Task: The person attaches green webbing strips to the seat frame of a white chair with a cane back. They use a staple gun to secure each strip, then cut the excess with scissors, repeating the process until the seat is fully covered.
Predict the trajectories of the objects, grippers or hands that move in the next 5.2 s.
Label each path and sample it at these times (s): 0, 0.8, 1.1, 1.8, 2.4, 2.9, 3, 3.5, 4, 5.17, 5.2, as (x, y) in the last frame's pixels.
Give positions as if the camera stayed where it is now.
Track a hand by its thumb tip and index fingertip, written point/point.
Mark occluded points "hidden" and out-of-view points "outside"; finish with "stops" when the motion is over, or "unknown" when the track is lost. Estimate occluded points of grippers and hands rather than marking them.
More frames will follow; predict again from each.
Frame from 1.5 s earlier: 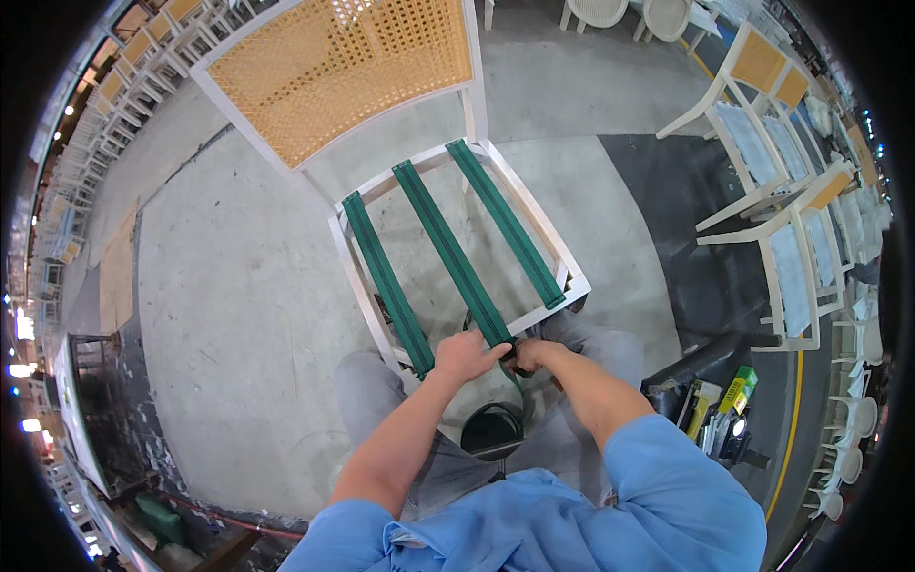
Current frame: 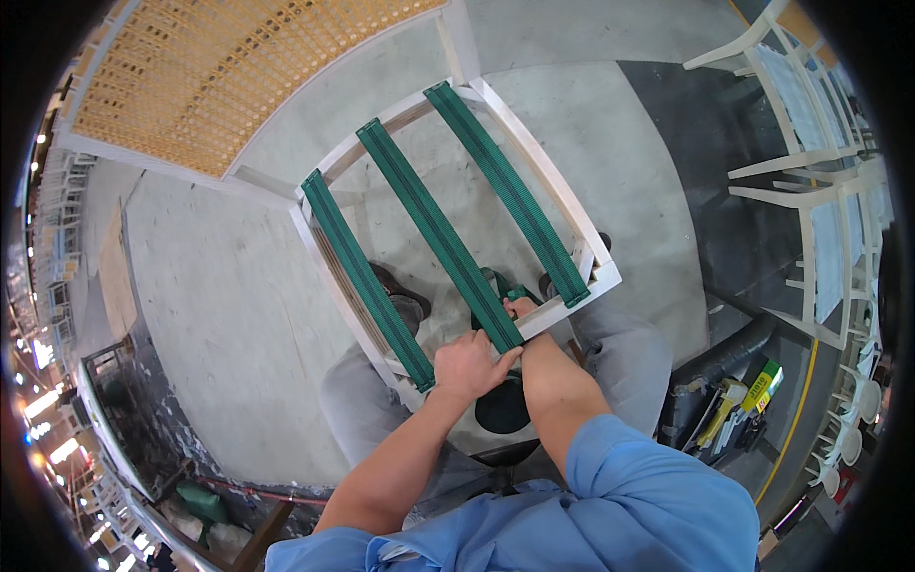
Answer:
white chair with cane back: (386, 164) (377, 172) (380, 179) (389, 190) (395, 178) (387, 136) (369, 131) (377, 135) (395, 127) (399, 137) (400, 134)
green webbing strip: (440, 236) (432, 252) (421, 260) (423, 250) (428, 250) (440, 200) (434, 196) (442, 192) (457, 180) stops
yellow staple gun: (719, 412) (719, 412) (719, 412) (719, 412) (719, 412) (719, 412) (719, 412) (739, 408) (606, 311) (557, 320) (558, 319)
left hand: (519, 353)/(485, 341) (509, 362)/(488, 348) (507, 369)/(493, 347) (512, 333)/(503, 348) (503, 334)/(501, 338) (515, 269)/(510, 290) (511, 270)/(508, 288) (521, 272)/(518, 289) (532, 270)/(534, 282) stops
right hand: (511, 296)/(503, 297) (503, 298)/(500, 297) (495, 298)/(492, 299) (460, 234)/(455, 250) (461, 253)/(443, 265) (719, 373)/(712, 364) (725, 409)/(729, 410) (722, 419)/(739, 399) (592, 334)/(595, 315) (542, 336)/(550, 316) (540, 337)/(549, 318)

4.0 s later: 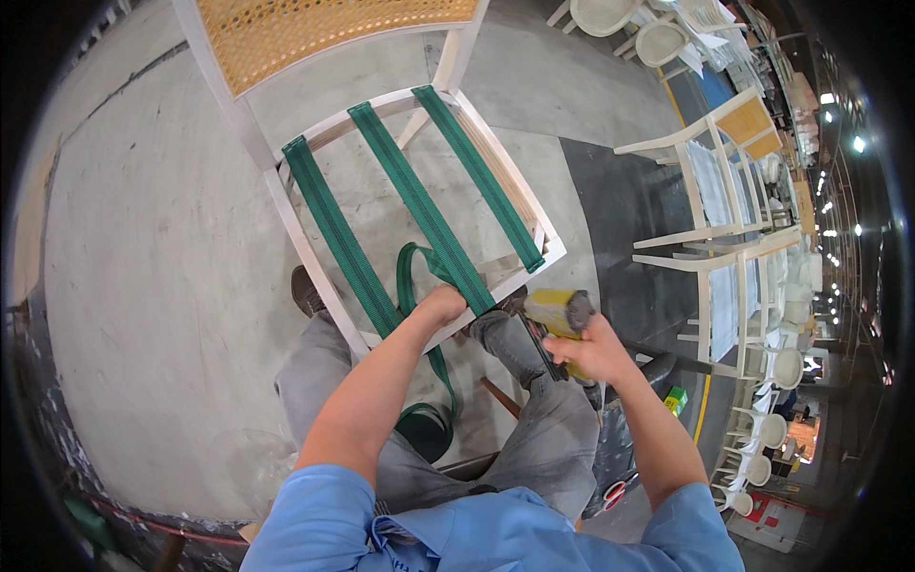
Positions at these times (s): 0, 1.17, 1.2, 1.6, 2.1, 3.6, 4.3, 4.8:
white chair with cane back: (379, 143) (374, 154) (376, 152) (368, 139) (355, 140) (373, 151) (357, 117) (426, 131)
yellow staple gun: (560, 326) (512, 335) (514, 334) (607, 352) (626, 364) (509, 326) (671, 437) (635, 424)
left hand: (476, 299)/(474, 311) (471, 302)/(469, 307) (470, 303)/(467, 308) (449, 294)/(445, 290) (485, 333)/(471, 321) (448, 278)/(466, 284) (469, 315)/(463, 300) (455, 343)/(446, 325)
right hand: (548, 346)/(547, 332) (500, 349)/(504, 334) (499, 350)/(503, 335) (588, 356)/(586, 344) (600, 369)/(596, 357) (494, 334)/(498, 323) (666, 413)/(655, 412) (629, 418)/(625, 426)

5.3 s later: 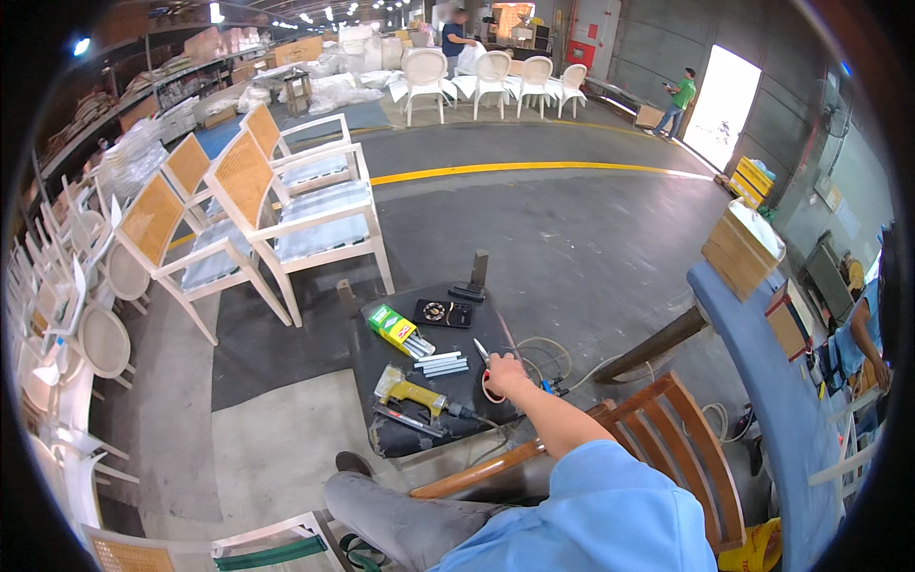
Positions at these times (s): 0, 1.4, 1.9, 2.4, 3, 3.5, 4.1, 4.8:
white chair with cane back: (229, 551) outside stops
red-handled scissors: (492, 375) (338, 566) outside (469, 352) hidden hidden hidden hidden
right hand: (488, 384)/(494, 362) (342, 549)/(329, 559) (348, 566)/(326, 563) (465, 359)/(473, 335) (355, 468)/(340, 457) outside outside outside

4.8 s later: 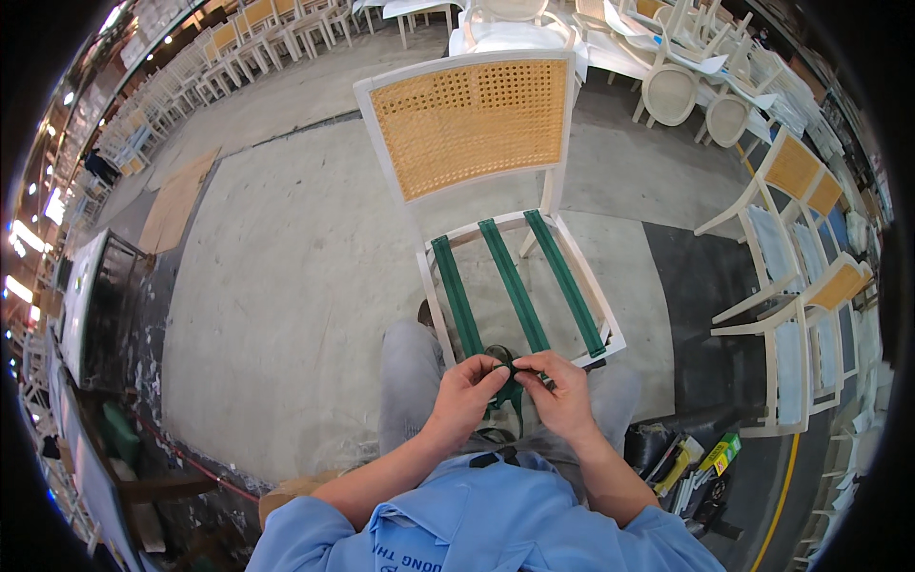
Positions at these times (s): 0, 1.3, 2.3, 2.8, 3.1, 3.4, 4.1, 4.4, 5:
green webbing strip: (508, 375) (490, 287) (496, 316) (494, 321) (495, 312) (496, 304) stops
yellow staple gun: (681, 462) (681, 462) (681, 462) (684, 465) (697, 459) (674, 323) (486, 230) stops
left hand: (505, 371)/(505, 372) (464, 257)/(463, 246) (470, 261)/(461, 233) (470, 263)/(458, 233) (471, 265)/(461, 234) (476, 266)/(466, 234) (477, 266)/(466, 234) (477, 265)/(466, 233) (476, 264)/(463, 255)
right hand: (522, 378)/(520, 363) (471, 230)/(473, 231) (709, 385)/(709, 387) (672, 469)/(678, 467) (685, 468)/(700, 454) (672, 323)/(678, 320) (472, 227)/(479, 232) stops

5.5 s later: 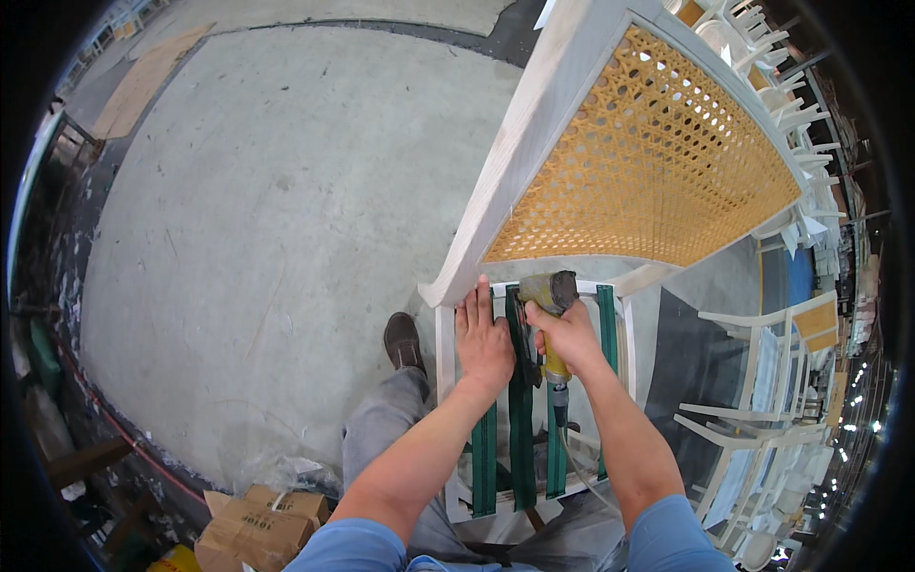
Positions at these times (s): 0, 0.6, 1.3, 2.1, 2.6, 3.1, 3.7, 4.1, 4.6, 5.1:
white chair with cane back: (555, 267) (555, 267) (555, 267) (555, 267) (555, 267) (555, 267) (555, 267) (561, 247) (562, 238) (553, 241)
green webbing strip: (522, 398) (521, 397) (510, 413) (499, 404) (518, 372) (515, 359) (511, 343) (502, 326) (506, 321) (494, 327)
yellow staple gun: (549, 317) (558, 319) (709, 543) (618, 563) stops
left hand: (506, 331)/(499, 326) (505, 330)/(499, 325) (513, 306)/(500, 298) (504, 485)/(509, 485) (519, 452)/(521, 448) (512, 469)/(523, 481) (500, 476)/(493, 461) (512, 444)/(529, 401) (510, 440)/(528, 398) (503, 441)/(519, 399)
right hand: (528, 303)/(529, 309) (536, 301)/(541, 309) (709, 526)/(706, 522) (634, 547)/(626, 547) outside (564, 476)/(554, 463) (495, 444)/(489, 453) (487, 437)/(487, 431) (513, 430)/(494, 442) (500, 398)/(487, 398)

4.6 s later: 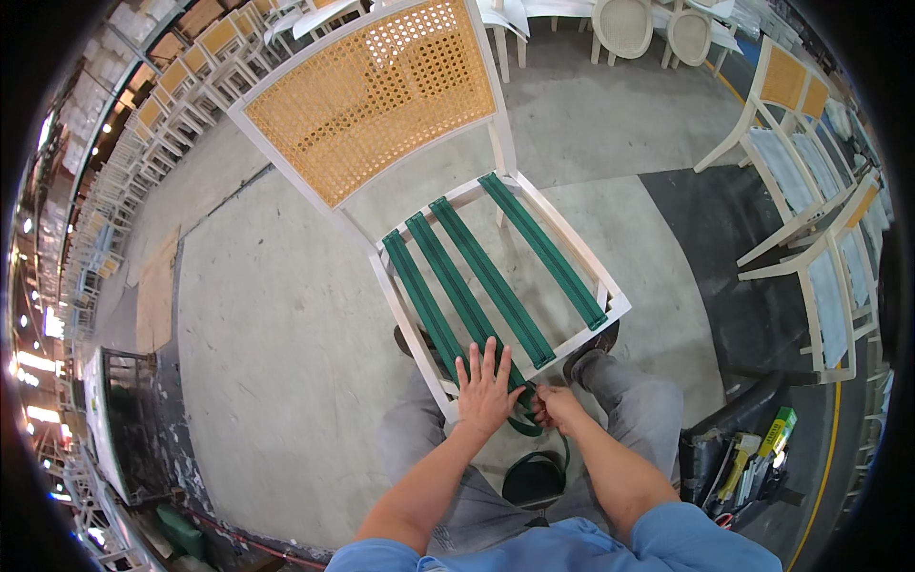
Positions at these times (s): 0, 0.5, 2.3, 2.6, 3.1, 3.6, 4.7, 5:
white chair with cane back: (440, 214) (439, 221) (453, 236) (443, 228) (451, 225) (440, 210) (460, 228) (466, 227)
green webbing strip: (463, 297) (459, 308) (463, 337) (460, 333) (452, 304) (451, 286) (485, 276) (493, 274)
yellow staple gun: (736, 463) (736, 463) (736, 463) (736, 463) (736, 463) (737, 459) (554, 369) (555, 370)
left hand: (522, 390)/(507, 345) (519, 394)/(503, 350) (504, 387)/(518, 387) (500, 380)/(514, 381) (495, 345)/(498, 346) (484, 332)/(494, 335) (507, 340)/(513, 335) (520, 331)/(526, 329)
right hand: (537, 382)/(530, 401) (510, 360)/(497, 366) (511, 352)/(504, 360) (517, 353)/(510, 361) (575, 391)/(566, 393) (726, 464)/(738, 455) (540, 381)/(549, 371) (538, 379)/(548, 356)

